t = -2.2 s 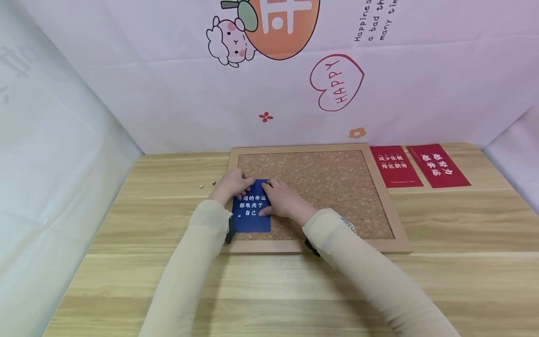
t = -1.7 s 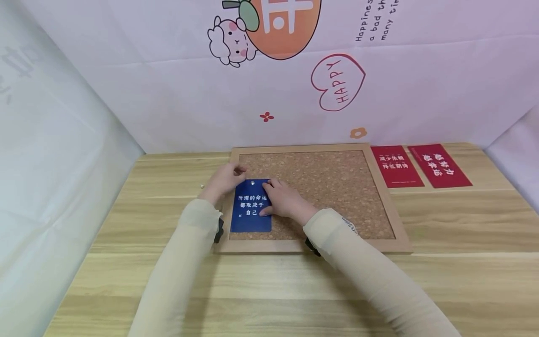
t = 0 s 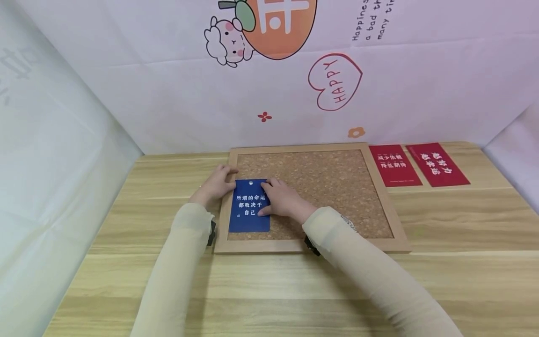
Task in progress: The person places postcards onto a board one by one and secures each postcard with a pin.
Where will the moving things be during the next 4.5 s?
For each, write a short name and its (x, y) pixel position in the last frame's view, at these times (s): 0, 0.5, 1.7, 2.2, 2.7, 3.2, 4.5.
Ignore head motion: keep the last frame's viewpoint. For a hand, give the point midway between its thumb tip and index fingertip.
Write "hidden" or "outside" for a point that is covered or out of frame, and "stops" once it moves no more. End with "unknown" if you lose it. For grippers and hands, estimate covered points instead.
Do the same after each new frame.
right hand: (264, 198) (265, 197) (334, 153) (384, 162) (404, 171) (408, 177) (411, 179)

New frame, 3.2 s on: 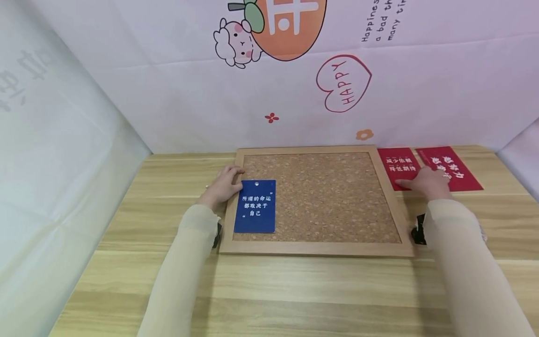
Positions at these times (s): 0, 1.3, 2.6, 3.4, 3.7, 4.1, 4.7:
red postcard with white text 减少依赖 降低期待: (403, 168) (406, 168) hidden (370, 163) (349, 173) (327, 186) (310, 199)

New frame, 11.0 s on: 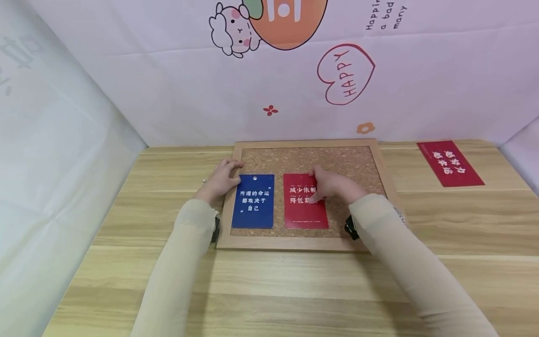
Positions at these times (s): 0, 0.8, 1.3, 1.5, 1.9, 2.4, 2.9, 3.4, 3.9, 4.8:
small push pin: hidden hidden (217, 177) (217, 177) (217, 177) (217, 176) (219, 176) (228, 169) (241, 162) (286, 168)
left hand: (246, 171) (231, 161) (222, 168) (224, 172) (223, 176) (223, 178) (227, 177) (232, 167) (246, 160) (290, 165)

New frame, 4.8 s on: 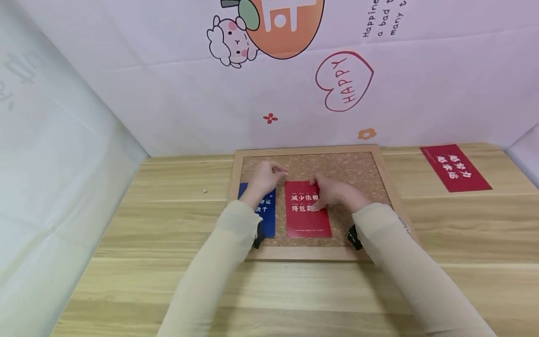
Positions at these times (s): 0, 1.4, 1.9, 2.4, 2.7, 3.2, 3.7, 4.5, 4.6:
small push pin: (286, 175) (304, 182) stops
left hand: (291, 172) (310, 181) stops

